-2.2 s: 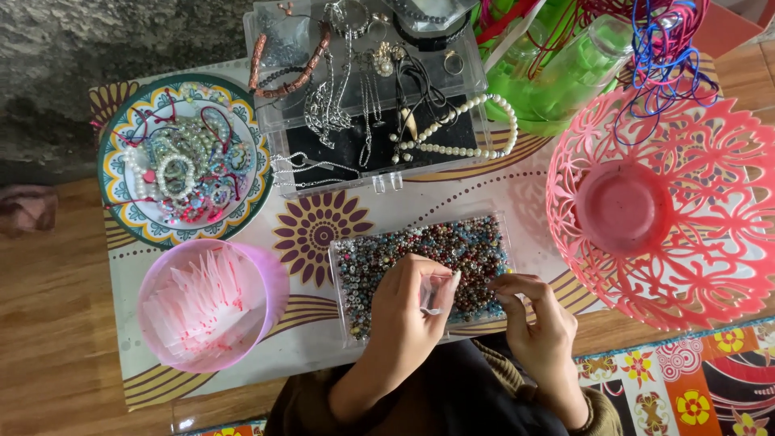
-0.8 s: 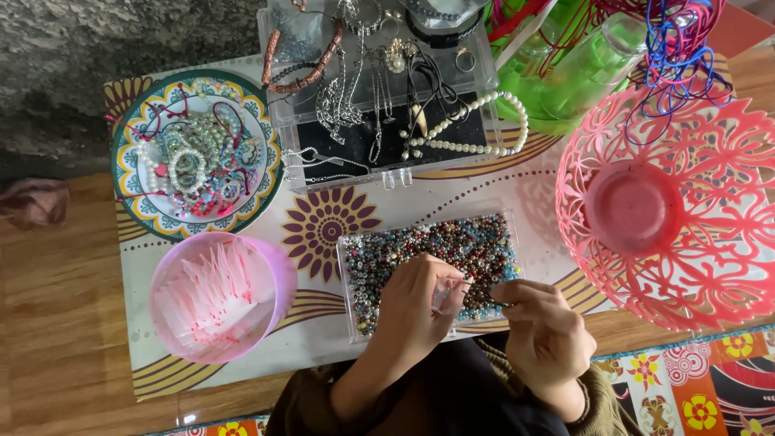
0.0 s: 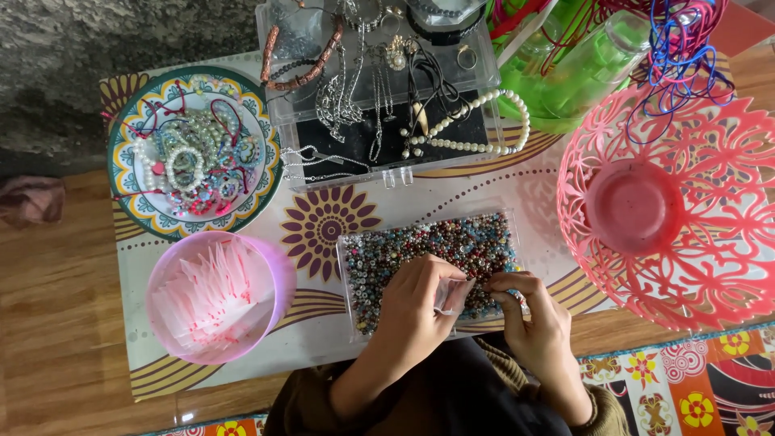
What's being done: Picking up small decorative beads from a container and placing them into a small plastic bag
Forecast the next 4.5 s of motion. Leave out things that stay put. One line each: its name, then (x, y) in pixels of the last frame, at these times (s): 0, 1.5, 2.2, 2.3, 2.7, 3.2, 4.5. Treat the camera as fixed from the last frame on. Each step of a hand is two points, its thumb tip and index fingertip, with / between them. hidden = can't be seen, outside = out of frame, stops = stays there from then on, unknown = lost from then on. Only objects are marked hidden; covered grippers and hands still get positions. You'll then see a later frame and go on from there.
small metal tweezers: (490, 291) (519, 303) (497, 249) (500, 249) (511, 264) (489, 248) (512, 277)
right hand: (504, 289)/(497, 284) (538, 295)/(536, 314) (513, 248)/(514, 247) (518, 249)/(517, 249) (523, 266)/(530, 266) (506, 246)/(507, 241) (532, 275)/(533, 274)

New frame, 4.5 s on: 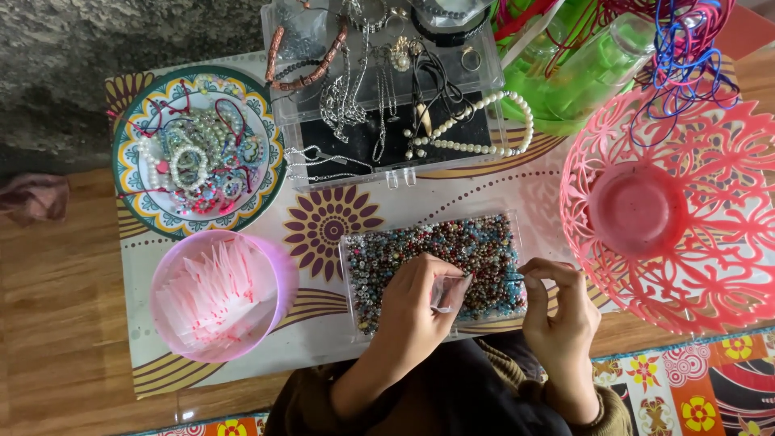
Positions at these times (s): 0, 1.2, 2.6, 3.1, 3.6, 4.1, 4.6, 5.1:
small clear plastic zip bag: (448, 293) (464, 301) (475, 299) stops
small metal tweezers: (515, 279) (516, 292) (523, 284) (535, 304) (529, 291) (536, 296) (522, 300) (527, 306)
left hand: (466, 283)/(456, 278) (480, 295)/(470, 287) (491, 296)/(478, 285) stops
right hand: (535, 276)/(536, 276) (540, 295)/(541, 298) (548, 286)/(542, 286) (559, 306)/(560, 316) (556, 292)/(547, 291) (560, 298)/(557, 302) (546, 299)/(538, 304) (554, 300)/(545, 304)

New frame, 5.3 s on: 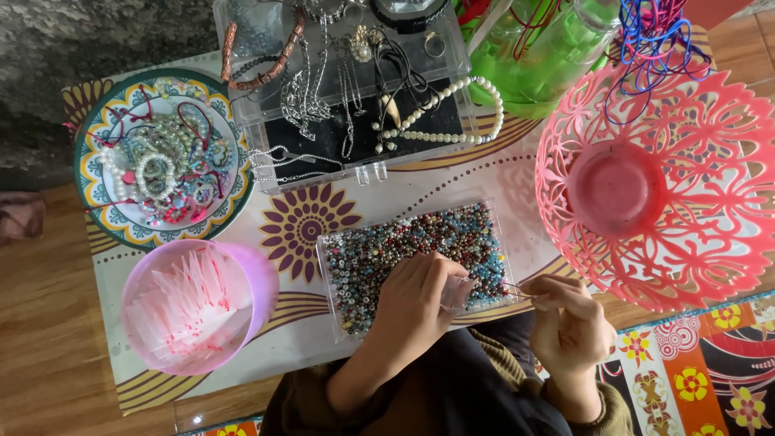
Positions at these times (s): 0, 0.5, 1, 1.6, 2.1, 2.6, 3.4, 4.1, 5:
small clear plastic zip bag: (457, 292) (456, 293) (456, 293) (456, 294) (456, 293) (451, 297) (422, 303) (330, 301) (335, 308)
small metal tweezers: (517, 292) (499, 289) (501, 289) (500, 286) (498, 285) (493, 301) (477, 309) (373, 323) (436, 265)
left hand: (472, 283)/(458, 277) (470, 288)/(457, 278) (472, 285)/(457, 278) (472, 288)/(457, 279) (470, 287)/(457, 279) (464, 289)/(453, 283) (441, 298)/(430, 288) (356, 291)/(354, 281) (359, 300)/(356, 296)
right hand: (547, 292)/(542, 302) (523, 281)/(512, 282) (526, 281)/(518, 287) (526, 278)/(516, 286) (520, 277)/(511, 281) (528, 298)/(524, 313) (515, 301)/(510, 320) (394, 319)/(385, 320) (457, 263)/(446, 261)

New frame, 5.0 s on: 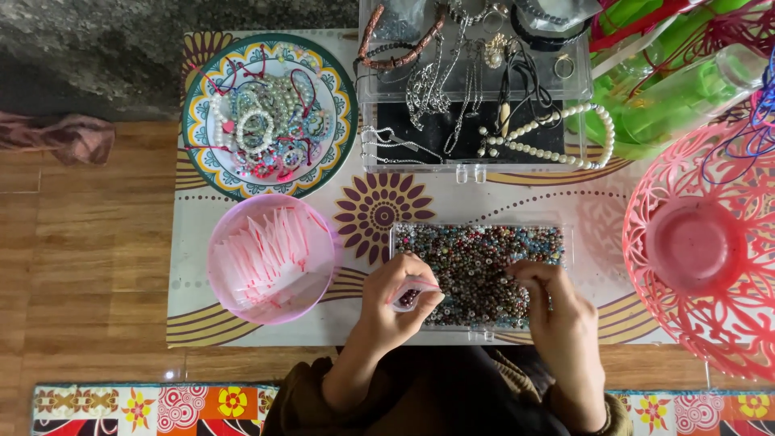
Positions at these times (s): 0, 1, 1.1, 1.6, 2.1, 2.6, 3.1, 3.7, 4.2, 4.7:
small clear plastic zip bag: (412, 294) (420, 306) (421, 304) (424, 306) (437, 281) (451, 282) (454, 289) (458, 290) stops
small metal tweezers: (506, 277) (542, 252) (520, 254) (484, 292) (459, 288) (477, 286) (498, 304) (487, 294) (511, 292) (490, 300)
left hand: (440, 291)/(431, 288) (438, 304)/(442, 301) (438, 302)/(440, 301) (446, 302)/(448, 306) (451, 297)/(455, 251) (460, 308)/(456, 242) (456, 310)/(459, 251) (460, 303)/(463, 264) (465, 306)/(465, 260) (466, 307)/(465, 262)
right hand: (527, 280)/(518, 275) (558, 254)/(559, 254) (546, 251)/(543, 248) (501, 295)/(499, 281) (479, 294)/(477, 288) (495, 285)/(490, 281) (523, 290)/(521, 312) (506, 288)/(504, 295) (531, 284)/(528, 301) (512, 297)/(510, 306)

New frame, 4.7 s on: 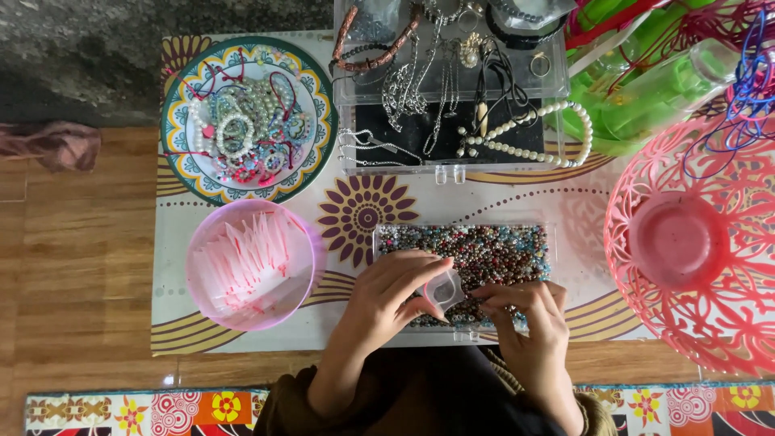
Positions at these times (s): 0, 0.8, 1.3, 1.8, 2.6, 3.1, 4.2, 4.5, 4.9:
small metal tweezers: (472, 300) (450, 300) (453, 301) (473, 305) (447, 310) (479, 300) (493, 303) (498, 302) (460, 297)
left hand: (450, 308)/(445, 263) (442, 293)/(433, 251) (443, 294)/(433, 254) (443, 294)/(435, 254) (444, 294)/(435, 254) (445, 299)/(436, 255) stops
right hand: (494, 297)/(492, 306) (468, 302)/(465, 303) (472, 299)/(471, 303) (495, 298)/(492, 311) (466, 308)/(463, 309) (505, 297)/(504, 312) (512, 296)/(509, 311) (515, 293)/(514, 310) (476, 299)/(472, 296)

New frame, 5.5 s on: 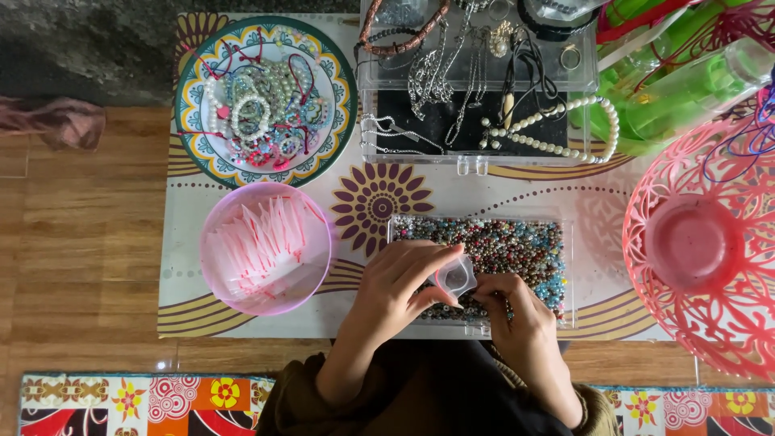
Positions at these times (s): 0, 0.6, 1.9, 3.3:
small metal tweezers: (470, 293) (507, 295) (516, 282) (484, 286)
right hand: (489, 293)/(483, 287) (528, 289)/(529, 308) (536, 284)/(538, 292) (503, 287)/(500, 282)

